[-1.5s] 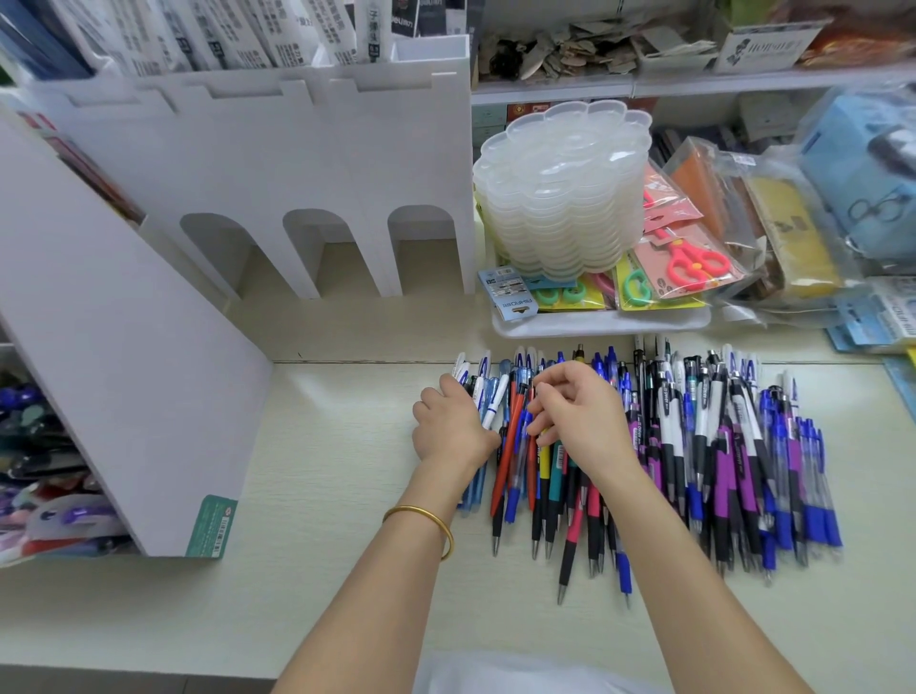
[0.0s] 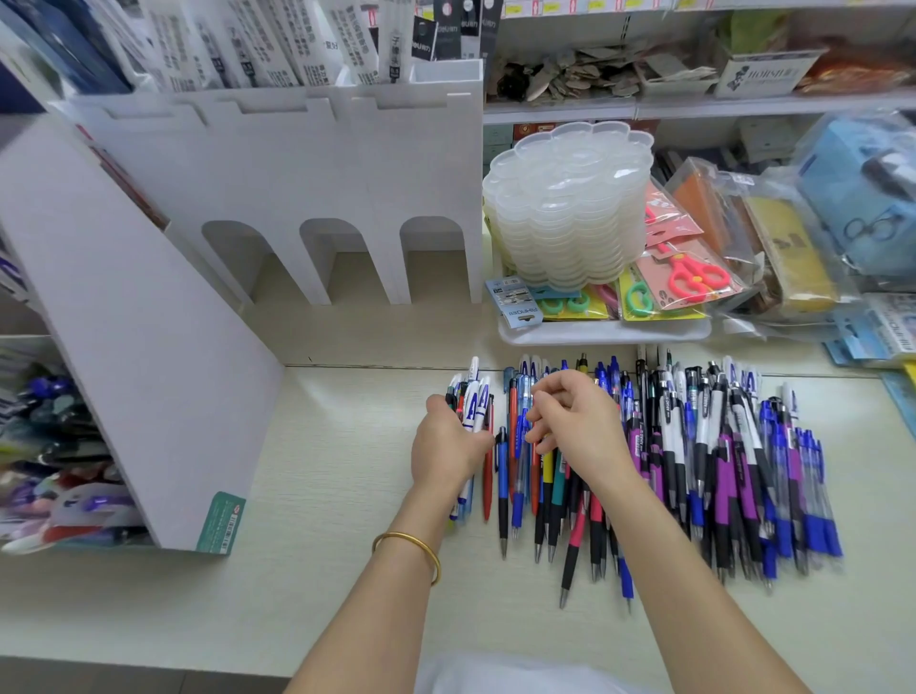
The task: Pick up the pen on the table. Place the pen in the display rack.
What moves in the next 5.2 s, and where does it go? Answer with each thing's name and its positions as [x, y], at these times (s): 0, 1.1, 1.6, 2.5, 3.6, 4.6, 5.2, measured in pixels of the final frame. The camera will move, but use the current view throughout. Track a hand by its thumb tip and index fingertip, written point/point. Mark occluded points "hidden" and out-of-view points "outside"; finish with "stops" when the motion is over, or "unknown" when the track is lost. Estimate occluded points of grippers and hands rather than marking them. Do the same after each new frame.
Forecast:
bunch of assorted pens: [468, 426] [441, 329] [462, 307] [285, 394] outside outside outside
left hand: [484, 431]/[456, 414] [478, 322]/[442, 293] [526, 345]/[471, 272] [334, 385]/[339, 360] outside outside outside
right hand: [543, 393]/[532, 391] [514, 371]/[466, 385] [490, 329]/[452, 302] [385, 360]/[351, 364] outside outside outside

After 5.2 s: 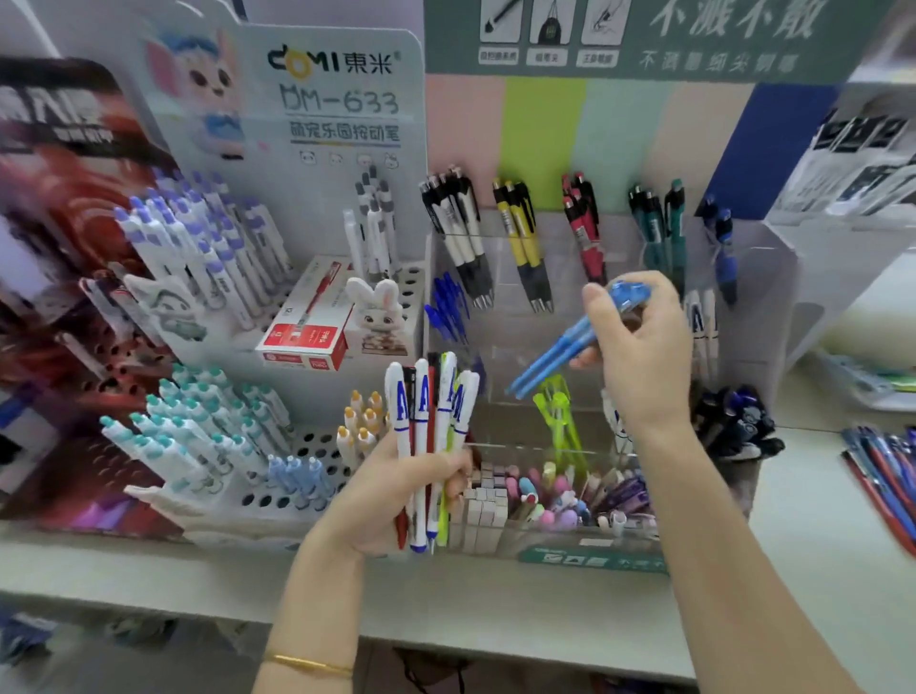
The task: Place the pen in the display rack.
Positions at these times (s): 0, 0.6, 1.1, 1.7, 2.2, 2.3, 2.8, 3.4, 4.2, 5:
bunch of assorted pens: [429, 446] [434, 453] [504, 434] [462, 465] [470, 447] [476, 444] [507, 429] [575, 411] [600, 428] [648, 394]
light blue pens: [575, 341] hidden hidden hidden hidden hidden hidden [489, 425] stops
lime green pen: [445, 494] [453, 451] [532, 415] [634, 369] [569, 424] [569, 424] hidden hidden hidden hidden
pair of white pens: hidden hidden hidden hidden hidden hidden [570, 426] [685, 404] hidden hidden
white pens with blue clips: hidden hidden hidden hidden hidden hidden hidden hidden [693, 415] [698, 440]
left hand: [475, 468]/[472, 454] [465, 490]/[492, 449] [520, 465]/[526, 413] [504, 483]/[500, 469] [523, 479]/[529, 414] [529, 474]/[539, 412] [556, 443]/[569, 430] [622, 427]/[621, 409] [658, 443]/[653, 440] [678, 440]/[671, 400]
right hand: [588, 285]/[601, 301] [500, 377]/[501, 371] [553, 366]/[524, 368] [748, 317]/[712, 314] [566, 397]/[577, 389] [565, 402]/[575, 395] [577, 367]/[563, 379] [686, 366]/[687, 363] [727, 354]/[713, 365] [656, 395]/[668, 392]

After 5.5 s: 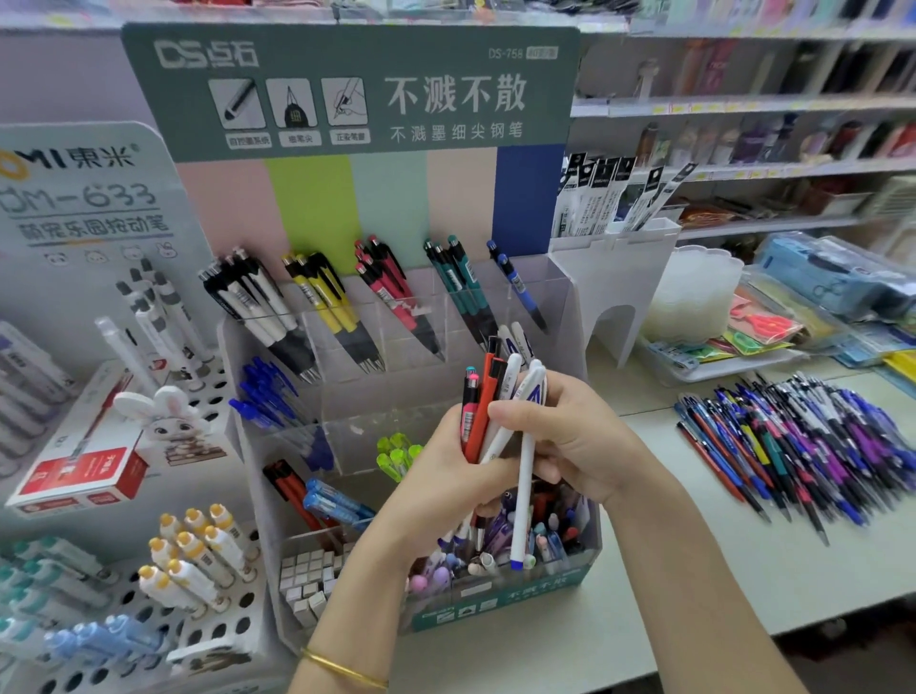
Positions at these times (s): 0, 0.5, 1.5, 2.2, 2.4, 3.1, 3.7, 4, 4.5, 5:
bunch of assorted pens: [484, 408] [473, 406] [444, 443] [235, 600] [208, 605] [204, 568] [283, 473] [341, 438] [412, 386] [449, 294]
white pens with blue clips: [527, 451] [587, 322] hidden hidden hidden hidden hidden hidden hidden hidden
pair of red pens: hidden hidden [464, 419] [313, 421] [308, 406] [276, 491] stops
pink and teal pens: hidden hidden hidden hidden hidden [178, 566] [264, 462] [330, 417] [410, 362] [444, 275]
white and black pen: hidden hidden hidden [246, 568] [220, 575] [224, 549] [309, 450] [371, 417] [438, 368] [469, 303]
left hand: [529, 465]/[535, 427] [506, 388]/[488, 400] [487, 428]/[492, 423] [276, 551]/[265, 562] [237, 555]/[251, 543] [236, 530]/[265, 499] [327, 442]/[349, 443] [380, 415]/[397, 412] [443, 376]/[455, 392] [430, 360]/[440, 372]
right hand: [490, 409]/[491, 415] [588, 288]/[587, 304] [469, 355]/[477, 338] [335, 351]/[344, 363] [317, 346]/[323, 367] [266, 435]/[265, 429] [299, 398]/[290, 395] [360, 360]/[357, 368] [408, 335]/[409, 339] [460, 226]/[455, 238]

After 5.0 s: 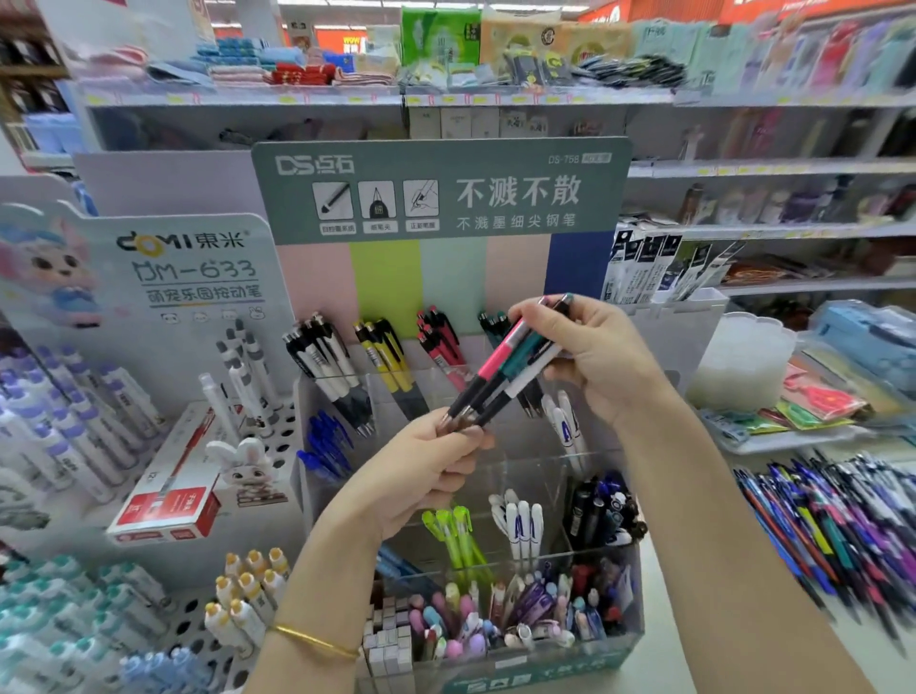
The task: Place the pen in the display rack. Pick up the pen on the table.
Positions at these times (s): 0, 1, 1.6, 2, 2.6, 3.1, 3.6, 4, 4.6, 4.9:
white and black pen: [522, 379] [458, 414] [408, 375] [336, 351] hidden hidden hidden hidden hidden hidden
bunch of blue, red and white pens: hidden hidden hidden hidden [763, 530] [763, 530] [763, 530] [742, 511] stops
left hand: [482, 429]/[491, 441] [421, 449]/[435, 461] [388, 430]/[403, 436] [332, 434]/[348, 416] [575, 476]/[594, 467] [794, 554]/[760, 542] [795, 526]/[745, 499] [777, 521]/[720, 487] [766, 505]/[710, 476] [772, 506]/[707, 472]
right hand: [519, 312]/[513, 319] [480, 327]/[484, 303] [402, 360]/[400, 362] [323, 340]/[351, 339] [612, 440]/[611, 451] [898, 530]/[885, 531] [871, 500]/[853, 496] [815, 512]/[790, 513] [820, 502]/[805, 499] [809, 520]/[793, 514]

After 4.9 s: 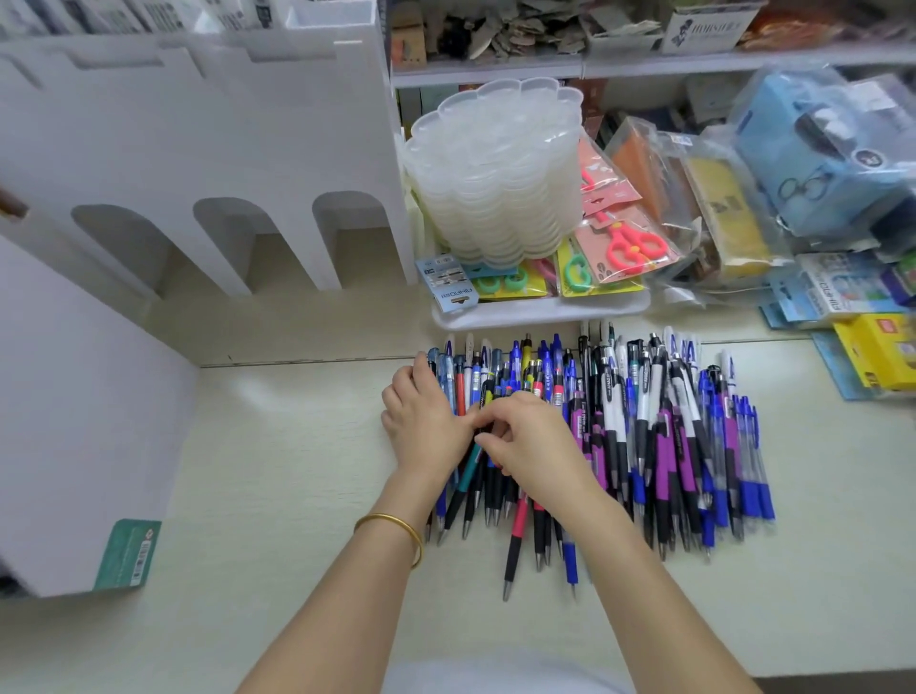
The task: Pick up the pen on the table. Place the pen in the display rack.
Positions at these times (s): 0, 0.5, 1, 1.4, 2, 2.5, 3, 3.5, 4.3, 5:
bunch of blue, red and white pens: [449, 401] [434, 397] [437, 397] [430, 397] [337, 411] [297, 384] [363, 383] [378, 346] [224, 381] outside
pair of white pens: hidden hidden hidden hidden [295, 338] [214, 326] [308, 312] [374, 308] [170, 352] outside
left hand: [481, 399]/[412, 349] [449, 414]/[400, 353] [443, 408]/[404, 364] [442, 409]/[413, 392] [347, 393]/[329, 375] [303, 350]/[278, 344] [389, 354]/[358, 333] [422, 356]/[344, 284] [263, 385]/[237, 378] outside
right hand: [480, 431]/[465, 421] [485, 426]/[473, 425] [473, 427]/[470, 430] [477, 426]/[473, 423] [422, 434]/[417, 444] [424, 435]/[408, 455] [401, 385]/[397, 379] [432, 353]/[364, 349] [279, 409]/[238, 388] outside

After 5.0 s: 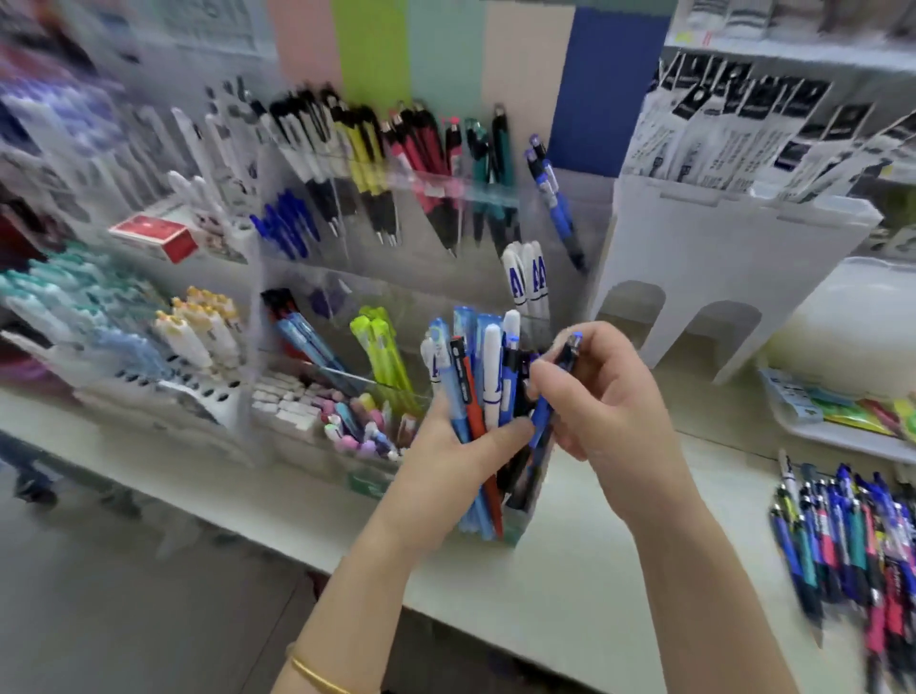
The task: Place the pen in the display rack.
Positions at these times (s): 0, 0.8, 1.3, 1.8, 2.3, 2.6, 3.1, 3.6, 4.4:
bunch of blue, red and white pens: [475, 408] [416, 277] [467, 260] [457, 275] [425, 320] [385, 287] [395, 288] [394, 299] [225, 330]
blue and black pens: [548, 401] [543, 246] [569, 162] [564, 194] stops
pair of white pens: [499, 369] [452, 254] [512, 258] [502, 269] [489, 318] [493, 289] [569, 257] [538, 262] [482, 272]
pair of light blue pens: hidden hidden hidden hidden hidden [411, 259] [432, 271] [436, 279] [280, 330]
left hand: [521, 418]/[510, 380] [465, 284]/[456, 264] [506, 288]/[500, 287] [497, 307]/[490, 299] [463, 337]/[472, 331] [421, 294]/[425, 284] [430, 313]/[465, 287] [428, 332]/[442, 322] [267, 330]/[284, 333]
right hand: [516, 367]/[537, 365] [590, 173]/[596, 176] [561, 143]/[581, 136] [562, 167]/[565, 156] [473, 279]/[476, 279] [520, 228]/[523, 222] [549, 242]/[557, 240] [440, 228]/[454, 212] [299, 282]/[303, 291]

